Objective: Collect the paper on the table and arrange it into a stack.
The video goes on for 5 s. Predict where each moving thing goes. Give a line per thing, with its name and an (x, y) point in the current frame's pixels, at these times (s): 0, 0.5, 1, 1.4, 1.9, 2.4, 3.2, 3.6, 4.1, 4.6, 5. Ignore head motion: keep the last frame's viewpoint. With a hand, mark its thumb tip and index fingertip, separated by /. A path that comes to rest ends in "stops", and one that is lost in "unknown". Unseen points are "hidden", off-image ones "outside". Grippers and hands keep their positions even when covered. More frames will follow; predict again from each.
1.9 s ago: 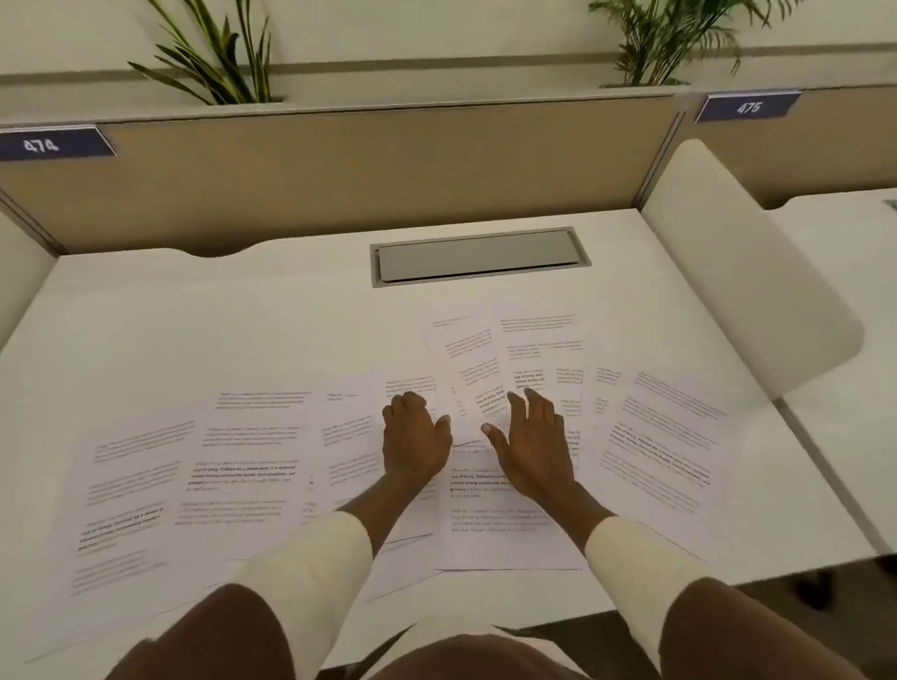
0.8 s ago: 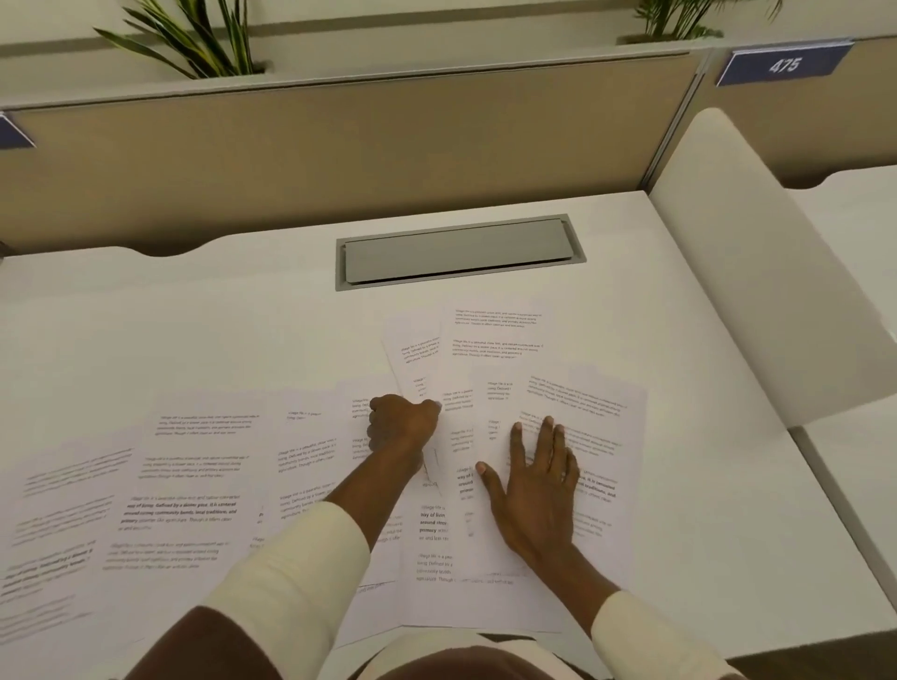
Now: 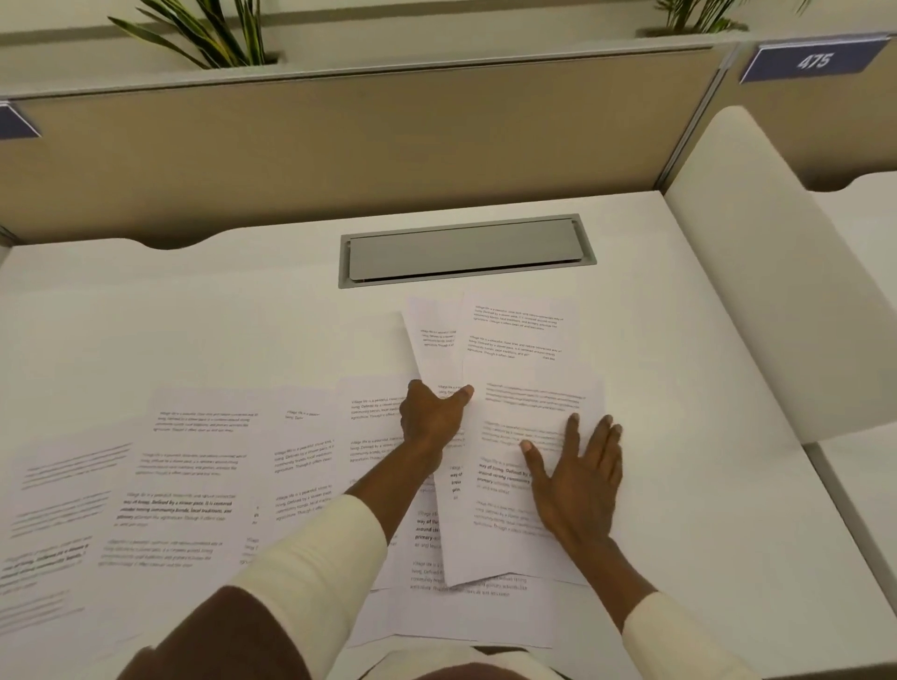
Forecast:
stack of printed paper sheets: (507, 442) (497, 432) (504, 456) (496, 468) (498, 473) (495, 490) (476, 541) (489, 535) (487, 533) (480, 530) (454, 529)
left hand: (471, 385)/(437, 389) (463, 400)/(449, 378) (473, 430)/(463, 402) (465, 416)/(459, 401) (475, 431)/(470, 408) (467, 423)/(467, 411) (453, 511)/(442, 486) (455, 477)/(419, 463) (476, 469)/(409, 458) (457, 478)/(403, 461) (382, 453)/(354, 440)
right hand: (530, 443)/(580, 415) (513, 417)/(549, 397) (576, 353)/(579, 345) (565, 369)/(554, 363) (574, 326)/(554, 335) (549, 351)/(547, 361) (512, 505)/(522, 483) (528, 493)/(544, 474) (513, 510)/(557, 487) (523, 503)/(552, 475) (501, 480)/(527, 455)

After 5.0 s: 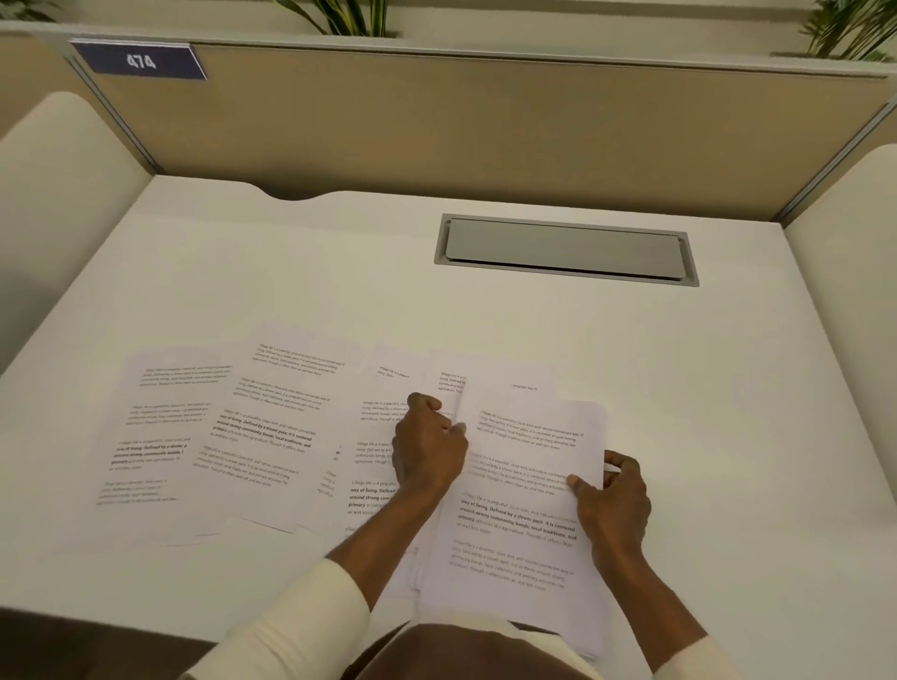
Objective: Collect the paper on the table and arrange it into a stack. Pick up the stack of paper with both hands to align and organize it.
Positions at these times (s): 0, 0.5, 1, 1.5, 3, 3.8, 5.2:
stack of printed paper sheets: (521, 512) (494, 503) (475, 516) (442, 502) (437, 484) (451, 343) (302, 412)
left hand: (459, 425)/(434, 406) (418, 425)/(367, 417) (428, 455)/(378, 443) (423, 461)/(387, 459) (400, 448)/(413, 417) (380, 335)/(376, 308) (253, 408)/(243, 402)
right hand: (569, 478)/(599, 460) (541, 458)/(584, 451) (528, 496)/(583, 490) (491, 490)/(537, 486) (480, 461)/(506, 451) (495, 364)/(520, 336) (304, 431)/(338, 400)

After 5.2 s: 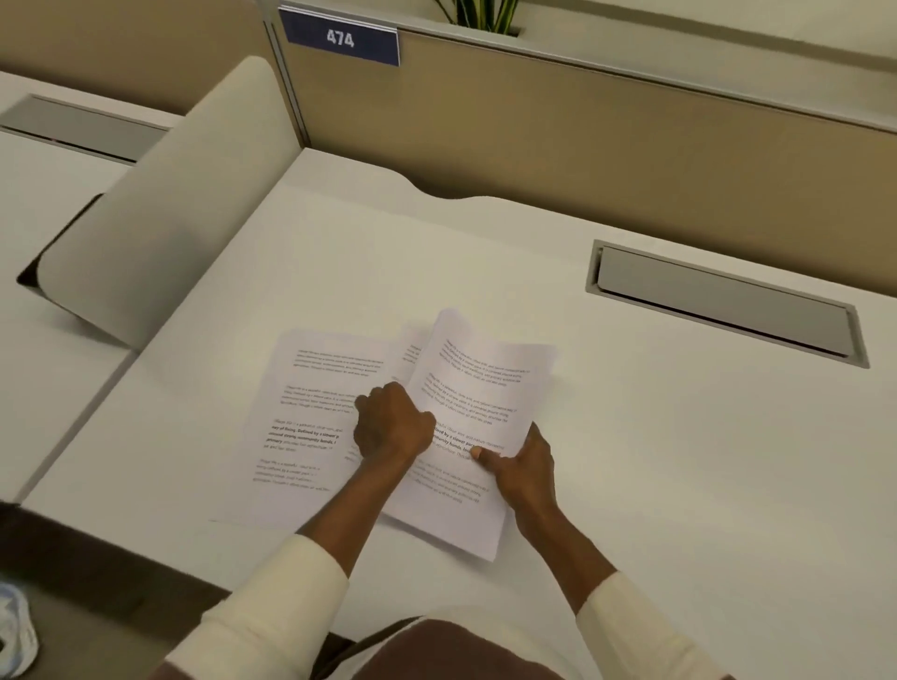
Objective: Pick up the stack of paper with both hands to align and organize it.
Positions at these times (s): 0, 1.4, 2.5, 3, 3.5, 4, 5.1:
stack of printed paper sheets: (465, 428) (420, 430) (352, 448) (341, 449) (353, 453) (421, 467) (577, 403)
left hand: (418, 415)/(403, 405) (391, 394)/(346, 386) (307, 404)/(290, 405) (312, 403)/(250, 402) (311, 403)/(276, 423) (383, 427)/(377, 413) (521, 385)/(529, 367)
right hand: (471, 449)/(500, 422) (455, 447)/(492, 415) (390, 456)/(416, 435) (383, 450)/(407, 427) (412, 443)/(436, 419) (466, 456)/(493, 434) (623, 452)/(639, 429)

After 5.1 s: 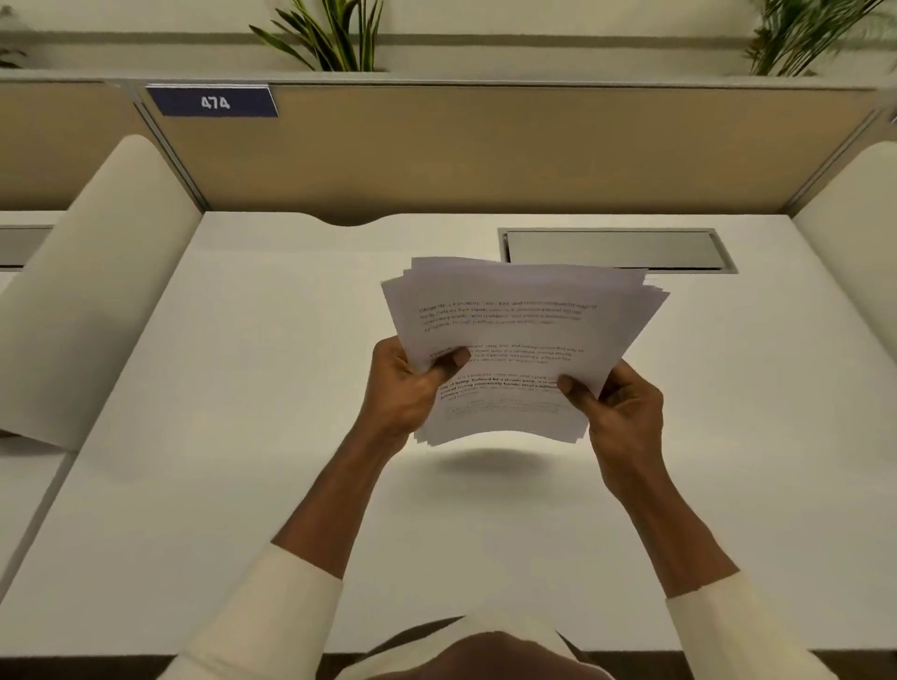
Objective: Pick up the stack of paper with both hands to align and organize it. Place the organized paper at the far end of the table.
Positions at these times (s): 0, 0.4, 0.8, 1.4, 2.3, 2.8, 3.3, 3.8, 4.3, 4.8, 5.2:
stack of printed paper sheets: (512, 353) (527, 376) (542, 361) (529, 363) (538, 361) (539, 356) (536, 360) (538, 363) (498, 368) (529, 378) (549, 412)
left hand: (461, 353)/(463, 334) (490, 371)/(467, 340) (464, 275)/(475, 331) (481, 364)/(471, 344) (490, 365)/(475, 346) (487, 366)/(470, 350) (486, 375)/(470, 355) (492, 386)/(484, 362) (479, 400)/(469, 377) (496, 407)/(483, 387) (459, 406)/(457, 389)
right hand: (562, 383)/(567, 359) (573, 380)/(592, 360) (641, 298)/(616, 340) (565, 364)/(581, 342) (572, 370)/(583, 356) (568, 373)/(580, 354) (562, 380)/(574, 363) (566, 387)/(576, 365) (584, 401)/(577, 396) (565, 405)/(584, 389) (610, 413)/(605, 396)

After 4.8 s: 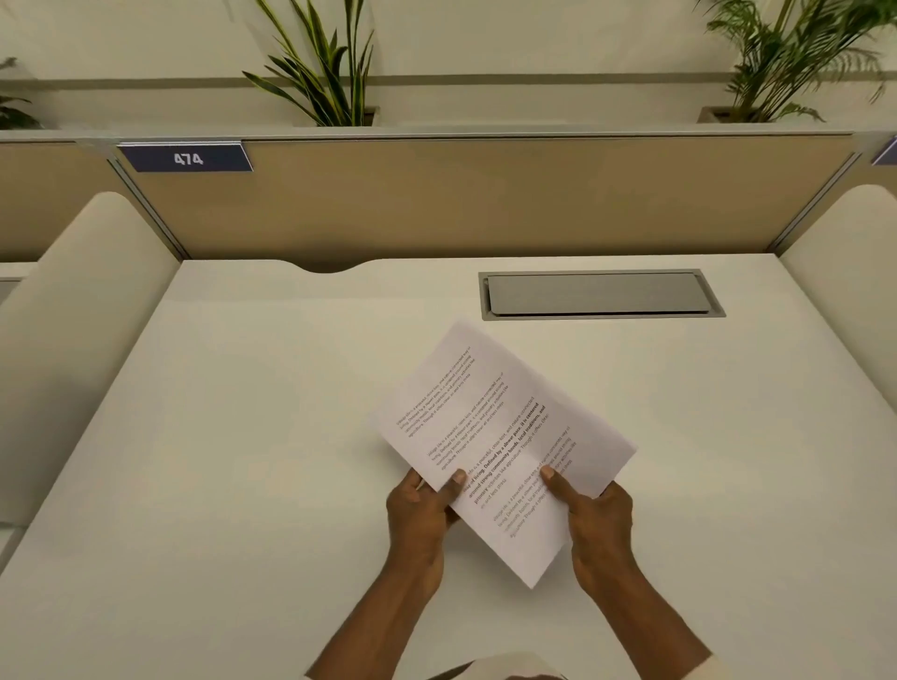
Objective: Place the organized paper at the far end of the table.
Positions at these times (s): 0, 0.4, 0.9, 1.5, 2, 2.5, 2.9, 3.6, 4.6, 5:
stack of printed paper sheets: (502, 446) (522, 485) (499, 421) (505, 440) (508, 435) (505, 435) (504, 436) (516, 472) (552, 445) (532, 428)
left hand: (466, 479)/(454, 455) (426, 479)/(426, 456) (417, 439)/(417, 413) (414, 398)/(415, 419) (444, 422)/(423, 418) (429, 436)/(422, 423) (429, 439)/(422, 426) (446, 492)/(438, 465) (462, 474)/(460, 451) (478, 445)/(485, 420)
right hand: (540, 477)/(559, 458) (586, 488)/(582, 466) (561, 440)/(576, 422) (598, 411)/(593, 431) (579, 432)/(587, 417) (567, 449)/(576, 434) (562, 453)/(576, 435) (598, 467)/(599, 464) (588, 452)/(588, 428) (565, 436)/(570, 417)

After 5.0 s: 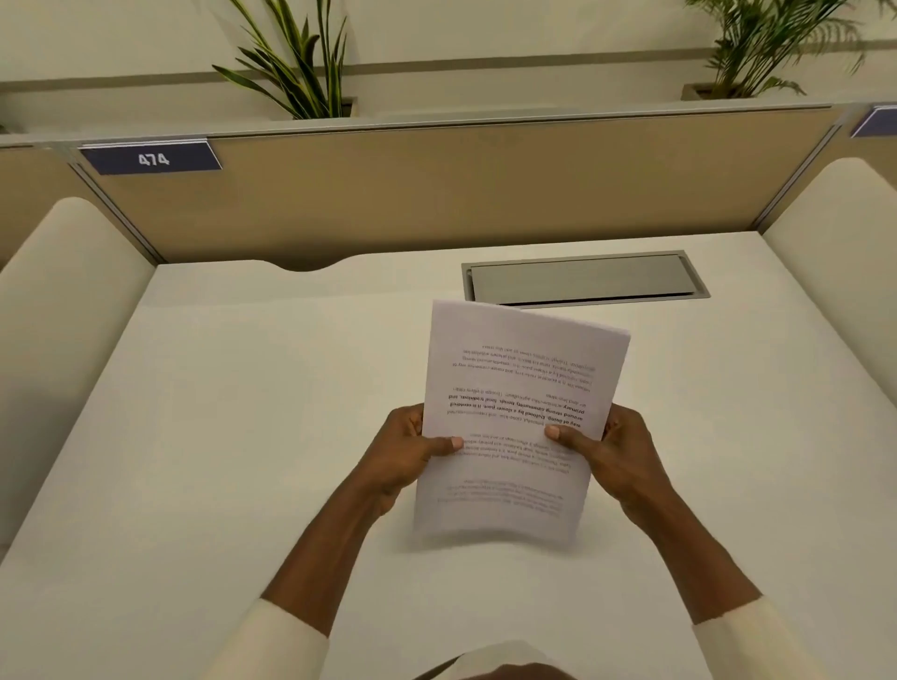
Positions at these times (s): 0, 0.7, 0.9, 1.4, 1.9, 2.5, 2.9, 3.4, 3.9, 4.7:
stack of printed paper sheets: (516, 421) (510, 409) (508, 408) (509, 407) (493, 449) (481, 420) (501, 419) (510, 463) (500, 411) (500, 422)
left hand: (462, 440)/(468, 415) (460, 431)/(456, 408) (460, 436)/(456, 412) (460, 434)/(461, 419) (461, 480)/(456, 460) (469, 461)/(457, 437) (441, 446)/(430, 427) (424, 449)/(429, 427) (417, 425)/(414, 401) (419, 439)/(413, 416)
right hand: (548, 427)/(553, 407) (535, 426)/(549, 403) (531, 428)/(542, 405) (532, 430)/(541, 409) (544, 463)/(545, 457) (533, 455)/(544, 437) (562, 446)/(573, 425) (584, 449)/(579, 429) (568, 426)/(578, 411) (557, 440)/(571, 426)

